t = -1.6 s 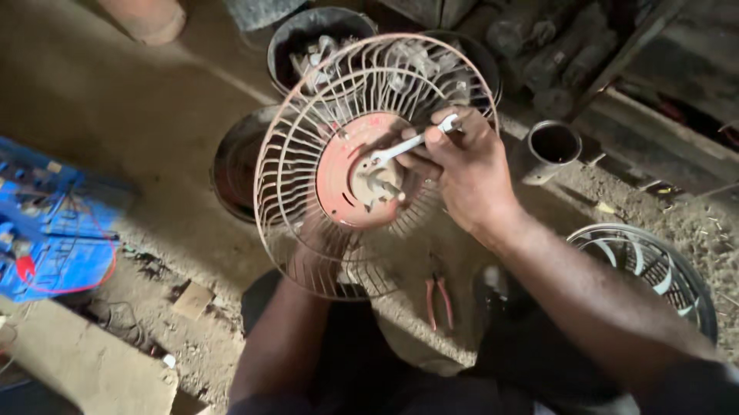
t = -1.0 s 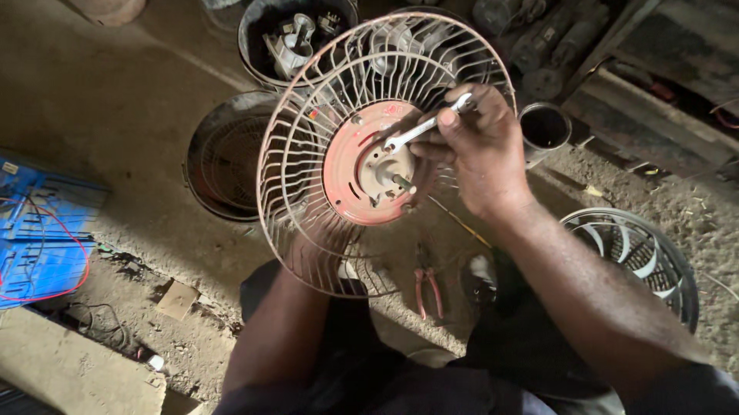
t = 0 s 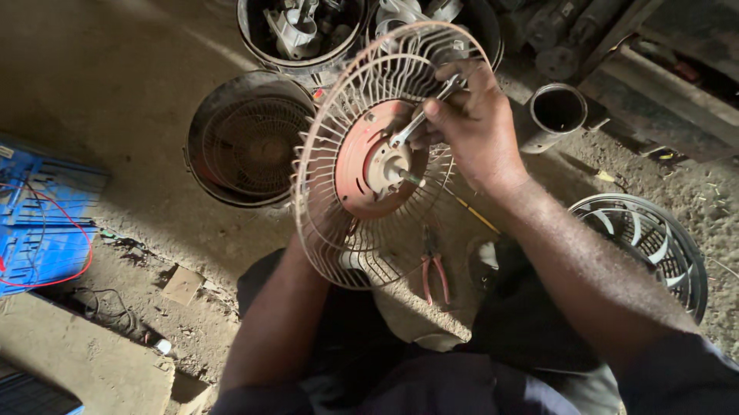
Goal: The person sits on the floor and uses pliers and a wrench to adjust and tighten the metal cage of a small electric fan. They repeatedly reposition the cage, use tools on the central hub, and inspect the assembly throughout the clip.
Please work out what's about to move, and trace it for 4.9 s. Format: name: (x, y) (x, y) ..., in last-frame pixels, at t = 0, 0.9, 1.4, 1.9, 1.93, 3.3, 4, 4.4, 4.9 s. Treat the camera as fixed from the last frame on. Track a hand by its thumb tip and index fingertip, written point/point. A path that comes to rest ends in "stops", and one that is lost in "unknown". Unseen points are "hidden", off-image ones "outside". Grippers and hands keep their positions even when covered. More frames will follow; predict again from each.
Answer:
wire fan cage with red motor: (379, 160) (406, 148) (445, 132) (443, 131) (441, 132) (390, 150) (402, 170) (416, 190) (420, 153)
silver wrench: (425, 113) hidden hidden (503, 96) (503, 97) (546, 76) hidden hidden (381, 79)
left hand: (393, 129)/(412, 118) (364, 97)/(361, 113) (445, 143)/(382, 91) (444, 149)/(382, 91) (443, 149)/(382, 92) (403, 147)/(408, 108) (401, 207)/(410, 148) (405, 175)/(416, 154) (381, 112)/(374, 103)
right hand: (427, 102)/(439, 71) (439, 164)/(432, 135) (515, 81)/(490, 89) (496, 102)/(492, 95) (496, 105)/(493, 96) (557, 56)/(545, 56) (510, 101)/(496, 95) (497, 88)/(478, 94) (544, 77)/(479, 95)

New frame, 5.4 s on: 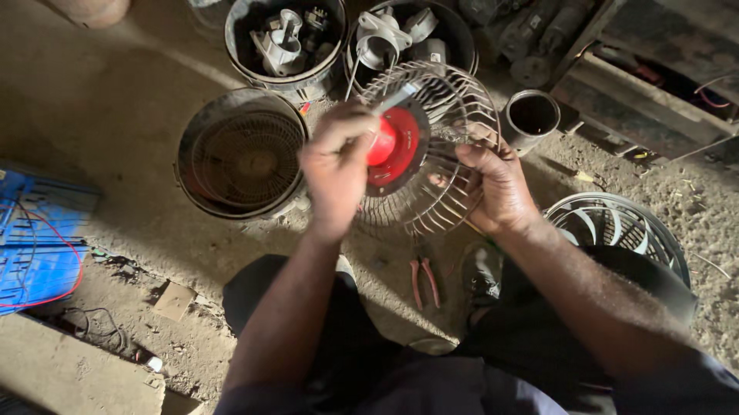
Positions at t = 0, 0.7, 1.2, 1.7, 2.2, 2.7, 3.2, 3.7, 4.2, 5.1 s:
wire fan cage with red motor: (404, 145) (399, 117) (410, 167) (388, 204) (393, 152) (367, 190) (367, 223) (372, 244) (360, 247) (351, 249)
silver wrench: (387, 104) (289, 161) (391, 155) (378, 131) (364, 104) hidden hidden hidden (317, 238) (310, 244)
red-handled pliers: (421, 271) (421, 271) (421, 271) (421, 271) (421, 271) (425, 249) (422, 202) (394, 233) (382, 240) (420, 259)
left hand: (371, 121)/(371, 116) (305, 149)/(311, 156) (397, 199)/(396, 152) (366, 154)/(371, 167) (360, 135)/(363, 124) (354, 169)/(363, 161) (371, 207)/(381, 204) (344, 210)/(361, 198) (356, 233)/(322, 215) (337, 249)/(309, 225)
right hand: (463, 151)/(461, 126) (475, 126)/(462, 122) (442, 156)/(432, 151) (406, 221)/(400, 217) (419, 282)/(420, 272) (420, 262)/(421, 248) (415, 222)/(416, 202) (378, 242)/(375, 216) (383, 270)/(369, 245) (414, 275)/(412, 249)

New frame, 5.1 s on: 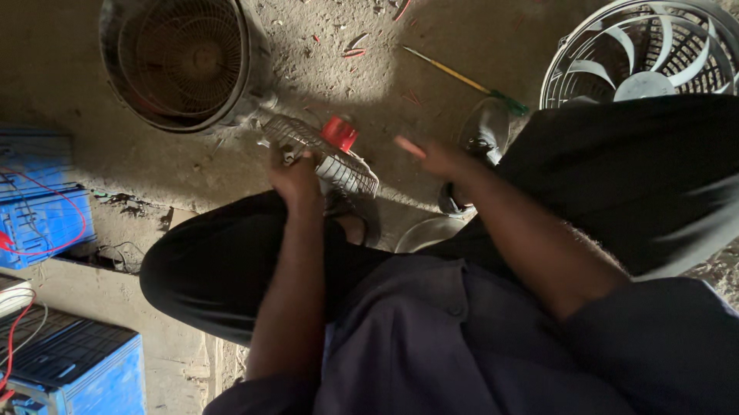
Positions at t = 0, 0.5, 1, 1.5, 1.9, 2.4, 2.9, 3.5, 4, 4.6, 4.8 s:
wire fan cage with red motor: (327, 148) (336, 146) (338, 147) (320, 166) (321, 164) (328, 157) (332, 148) (332, 139) (350, 113) stops
silver wrench: (281, 150) (289, 143) (291, 145) (264, 180) (263, 179) (271, 164) (289, 151) (288, 139) (363, 134) stops
red-handled pliers: (403, 143) (399, 140) (402, 143) (415, 145) (393, 154) (391, 149) (397, 144) (401, 134) (402, 120) stops
left hand: (310, 150)/(274, 129) (326, 145)/(289, 125) (332, 151)/(295, 126) (288, 188)/(264, 166) (285, 187)/(264, 165) (301, 171)/(277, 148) (316, 158)/(289, 130) (301, 130)/(293, 127) (364, 126)/(369, 130) (368, 119)/(375, 123) (367, 123)/(375, 126)
right hand: (406, 163)/(401, 135) (416, 165)/(393, 138) (411, 165)/(396, 140) (425, 163)/(420, 151) (416, 179)/(415, 167) (415, 177)/(413, 165) (415, 171)/(402, 155) (413, 150)/(382, 122) (406, 130)/(393, 104) (420, 139)/(393, 98) (418, 140)/(397, 113)

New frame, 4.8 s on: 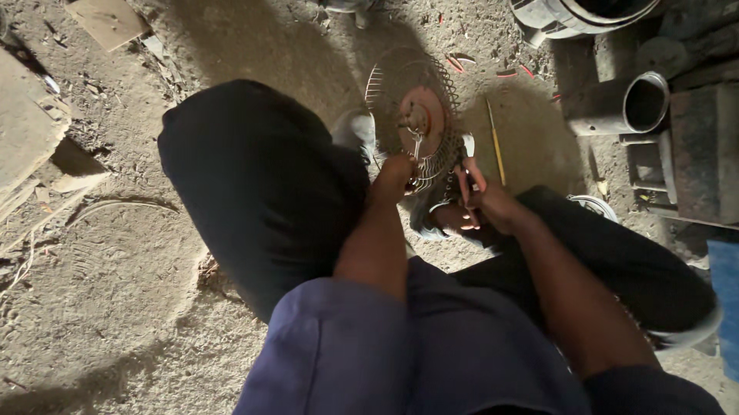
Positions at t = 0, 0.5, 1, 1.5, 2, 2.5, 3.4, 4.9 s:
wire fan cage with red motor: (419, 122) (416, 123) (413, 124) (409, 125) (408, 126) (405, 126) (404, 130) (407, 125)
silver wrench: (416, 150) (416, 144) (412, 145) (402, 136) hidden hidden hidden (401, 140)
red-handled pliers: (465, 176) (465, 178) (460, 180) (460, 179) (454, 176) (450, 175) (449, 179) (459, 178)
left hand: (424, 147)/(428, 154) (424, 157)/(411, 147) (417, 162)/(403, 144) (430, 124)/(420, 126) (428, 119)/(424, 129) (414, 108)/(422, 130) (410, 89)/(422, 98) (407, 140)/(394, 139)
right hand: (459, 200)/(452, 162) (462, 204)/(459, 155) (462, 211)/(455, 172) (454, 199)/(448, 161) (447, 203)/(449, 160) (446, 196)/(443, 164) (445, 207)/(448, 157) (461, 211)/(448, 182)

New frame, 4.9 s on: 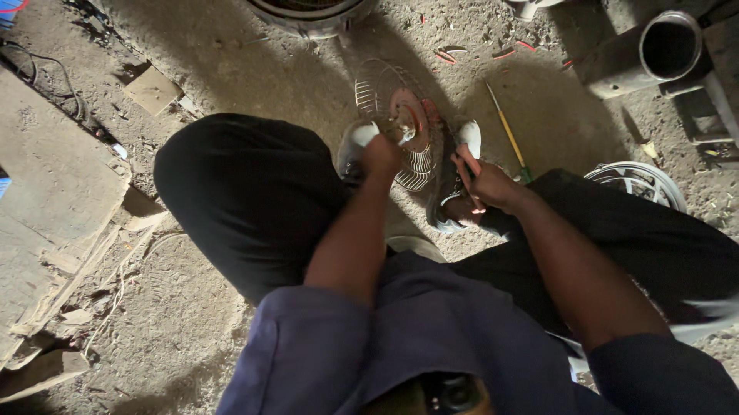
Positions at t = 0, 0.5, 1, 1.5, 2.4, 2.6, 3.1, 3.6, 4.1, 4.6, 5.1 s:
wire fan cage with red motor: (404, 121) (405, 120) (405, 119) (405, 120) (402, 120) (403, 119) (402, 117) (394, 125) (390, 128) stops
red-handled pliers: (462, 163) (462, 163) (461, 164) (460, 164) (461, 163) (461, 162) (445, 183) (463, 159) (435, 156) (434, 162) (438, 156)
left hand: (406, 136)/(395, 137) (414, 140)/(410, 142) (412, 127)/(413, 124) (412, 128)/(412, 127) (406, 114)/(408, 105) (410, 120)/(407, 113) (397, 113)/(410, 99) (397, 130)/(398, 123) (397, 137)/(401, 147) stops
right hand: (468, 195)/(453, 169) (468, 194)/(453, 159) (463, 188)/(453, 170) (466, 192)/(452, 150) (455, 174)/(450, 141) (453, 167)/(449, 138) (444, 206)/(437, 171) (461, 178)/(458, 178) (451, 190)/(436, 160) (437, 193)/(427, 166) (450, 190)/(434, 152)

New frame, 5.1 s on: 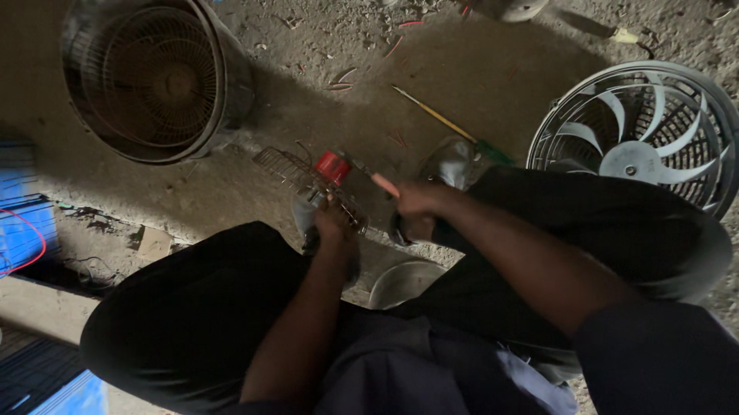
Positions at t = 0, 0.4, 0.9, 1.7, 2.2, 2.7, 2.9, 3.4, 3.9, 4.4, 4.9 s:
left hand: (330, 184)/(338, 187) (325, 189)/(335, 189) (322, 188)/(339, 182) (328, 185)/(337, 184) (330, 181)/(340, 185) (332, 174)/(338, 177) (332, 175)/(339, 174) (330, 178)/(339, 179) (335, 179)/(341, 177) (337, 199)/(338, 192) (347, 189)/(338, 176)
right hand: (406, 207)/(376, 176) (397, 226)/(377, 188) (404, 212)/(371, 177) (397, 206)/(386, 196) (406, 205)/(380, 176) (396, 209)/(382, 178) (400, 202)/(380, 171) (401, 203)/(379, 179) (409, 207)/(378, 171) (393, 204)/(372, 171) (406, 204)/(378, 172)

